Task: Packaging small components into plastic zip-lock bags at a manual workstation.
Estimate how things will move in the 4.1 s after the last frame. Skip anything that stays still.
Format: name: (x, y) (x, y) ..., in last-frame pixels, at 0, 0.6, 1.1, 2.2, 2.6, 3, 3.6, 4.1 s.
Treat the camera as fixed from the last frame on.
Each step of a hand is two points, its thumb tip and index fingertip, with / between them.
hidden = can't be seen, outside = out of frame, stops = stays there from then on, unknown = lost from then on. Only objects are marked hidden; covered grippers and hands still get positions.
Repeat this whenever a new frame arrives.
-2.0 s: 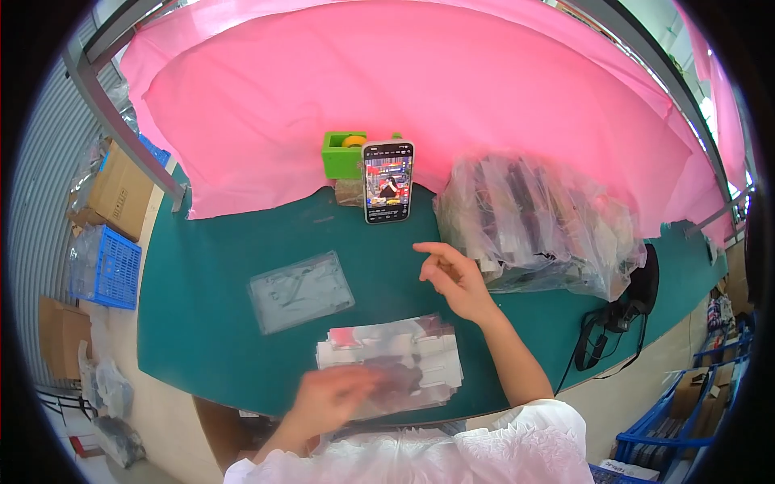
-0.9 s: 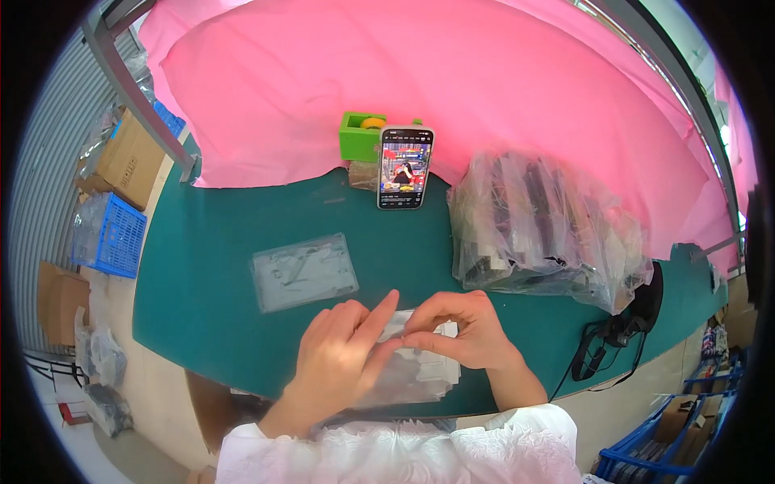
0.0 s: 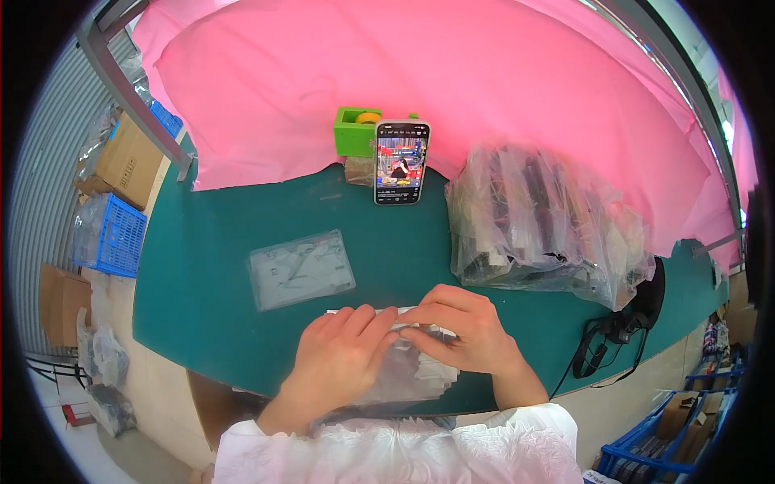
clear plastic box blank: (394, 367) (392, 358) (383, 350) (373, 358) (367, 357) (350, 346) (354, 367) (365, 370)
left hand: (388, 334)/(393, 311) (377, 340)/(373, 340) (352, 328)/(353, 330) (367, 327)/(361, 321) (368, 324)/(361, 275) (387, 332)/(386, 282) (398, 339)/(387, 294) (394, 343)/(397, 324)
right hand: (407, 332)/(402, 318) (416, 321)/(414, 316) (416, 299)/(412, 296) (384, 321)/(364, 302) (392, 321)/(389, 298) (396, 332)/(395, 320) (415, 330)/(403, 313) (411, 331)/(407, 323)

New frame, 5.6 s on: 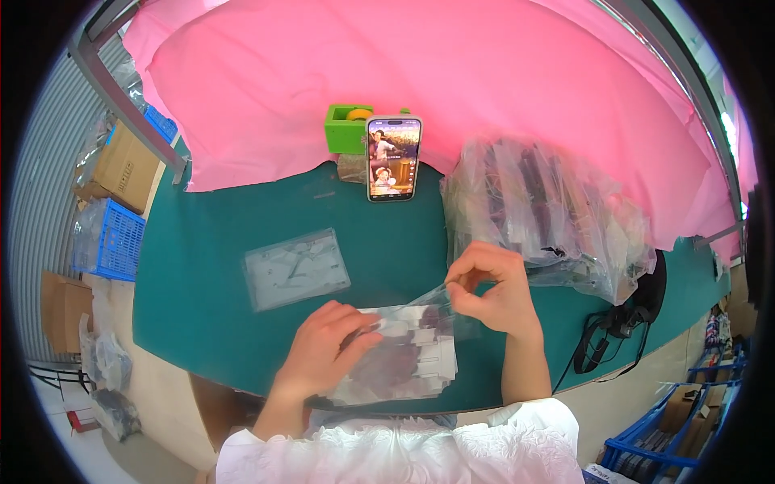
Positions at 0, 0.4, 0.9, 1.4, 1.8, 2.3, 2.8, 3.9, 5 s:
clear plastic box blank: (400, 342) (400, 343) (402, 335) (313, 362) (327, 362) (362, 344) (372, 365) (379, 376) (373, 364)
left hand: (372, 335)/(374, 327) (364, 346)/(367, 339) (340, 344)/(350, 338) (264, 348)/(269, 349) (289, 344)/(291, 345) (359, 314)/(356, 278) (375, 330)/(368, 279) (372, 343)/(367, 338) (337, 344)/(340, 344)
right hand: (448, 289)/(448, 283) (453, 287)/(453, 281) (455, 278)/(454, 275) (395, 209)/(395, 170) (371, 243)/(364, 212) (370, 307)/(382, 293) (383, 319)/(375, 289) (392, 334)/(390, 325) (389, 316)/(386, 309)

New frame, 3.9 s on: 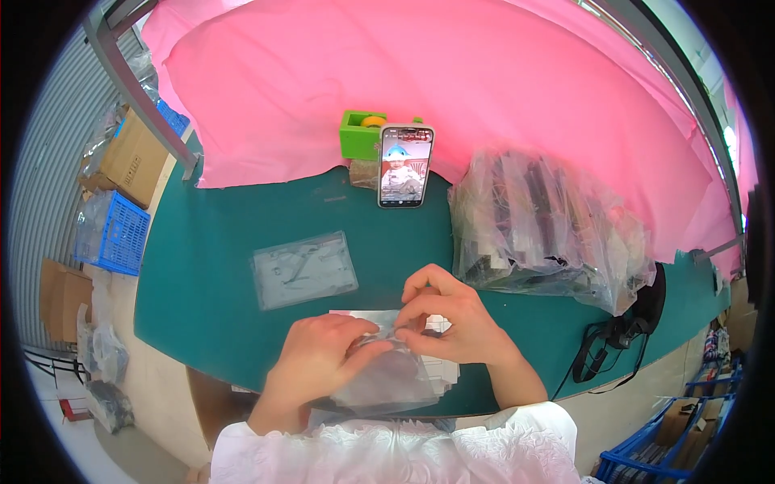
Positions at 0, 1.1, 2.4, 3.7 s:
clear plastic box blank: (385, 375) (379, 365) (362, 374) (351, 343)
left hand: (379, 343)/(374, 338) (343, 344)/(347, 345) (352, 342)/(349, 329) (386, 320)/(378, 269)
right hand: (400, 335)/(399, 326) (396, 318)/(394, 311) (374, 335)/(364, 323) (402, 314)/(389, 283)

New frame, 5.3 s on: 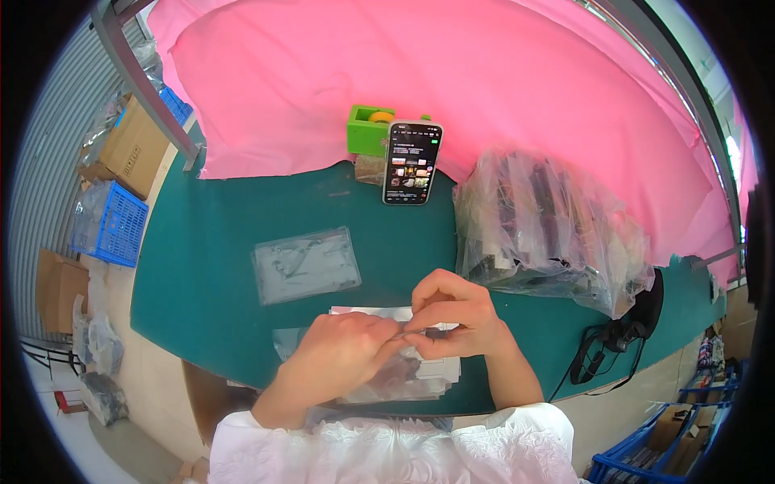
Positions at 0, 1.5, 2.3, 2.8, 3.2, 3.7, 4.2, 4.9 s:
clear plastic box blank: (355, 362) (401, 365) (423, 354) (434, 346) (442, 338) (303, 272) (300, 258) (300, 272)
left hand: (397, 345)/(385, 340) (402, 334)/(404, 330) (391, 342)/(401, 339) (387, 347)/(401, 341) (368, 342)/(385, 333) (270, 298)/(264, 289) (279, 292)/(278, 285) (287, 311)/(285, 304)
right hand: (407, 337)/(406, 327) (432, 315)/(434, 307) (456, 303)/(458, 295) (475, 297)/(478, 288) (482, 289)/(486, 274) (367, 304)/(356, 294) (352, 275)/(351, 272) (347, 260)/(341, 243)

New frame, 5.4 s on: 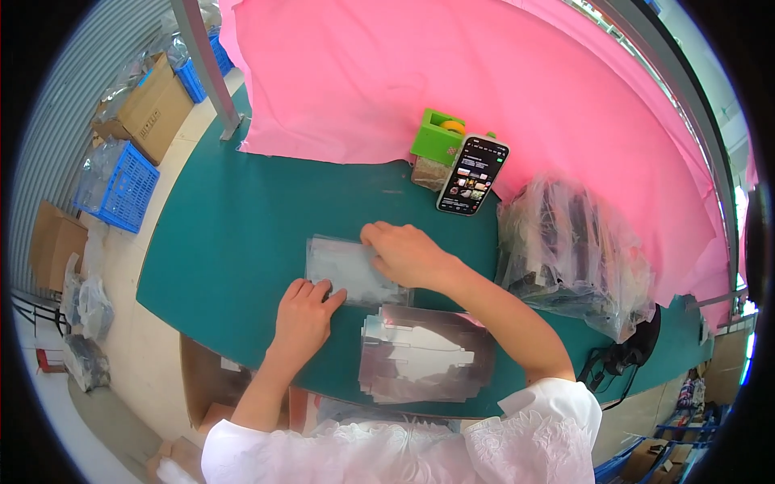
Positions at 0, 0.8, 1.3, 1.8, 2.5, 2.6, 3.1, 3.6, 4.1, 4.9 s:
clear plastic box blank: (356, 270) (355, 272) (357, 270) (365, 253) stops
clear plastic box blank: (427, 355) (427, 355) (427, 355) (427, 355) (424, 352) (423, 351) (446, 302) (443, 352) (446, 361) (442, 367)
left hand: (322, 308)/(341, 292) (322, 307)/(340, 292) (330, 301)/(337, 291) (391, 352)/(404, 326) (421, 397)/(443, 370) (421, 390)/(435, 364) (385, 322)/(380, 295) (446, 328)/(460, 284) (451, 335)/(464, 298) (436, 342)/(435, 331)
right hand: (379, 260)/(372, 243) (337, 241)/(327, 230) (349, 230)/(341, 219) (475, 202)/(482, 167) (466, 255)/(469, 216) (473, 254)/(468, 224) (499, 297)/(492, 294) (465, 326)/(460, 319) (478, 328)/(478, 304) (465, 328)/(468, 322)

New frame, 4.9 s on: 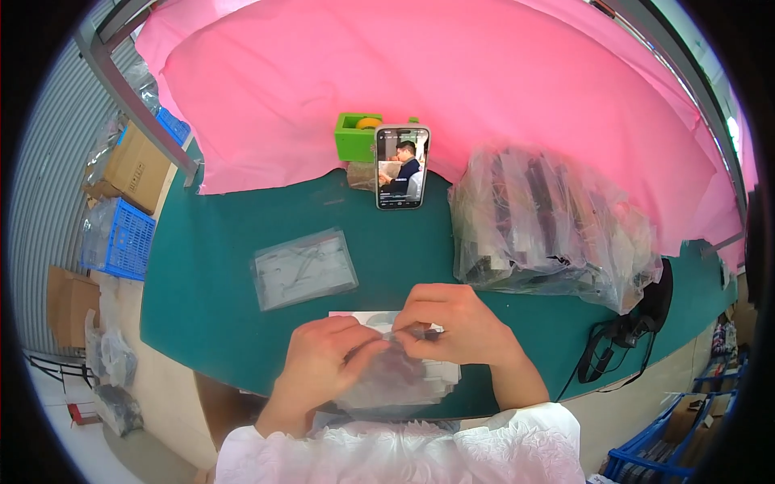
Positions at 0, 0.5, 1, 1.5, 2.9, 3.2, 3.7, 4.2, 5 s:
clear plastic box blank: (390, 373) (387, 371) (381, 362) (372, 365) (348, 365) (349, 364) (369, 364) (382, 360) (393, 350)
left hand: (378, 348)/(375, 337) (358, 354)/(360, 346) (344, 352)/(348, 341) (332, 343)/(339, 329) (391, 334)/(387, 295) (388, 331)/(387, 299) (386, 330)/(384, 316) (374, 334)/(378, 328) (366, 339)/(370, 328)
right hand: (402, 332)/(401, 326) (406, 330)/(402, 324) (413, 324)/(409, 318) (390, 338)/(386, 328) (411, 330)/(398, 312) (406, 327)/(396, 310) (409, 319)/(407, 307) (412, 314)/(409, 303) (431, 296)/(429, 287)

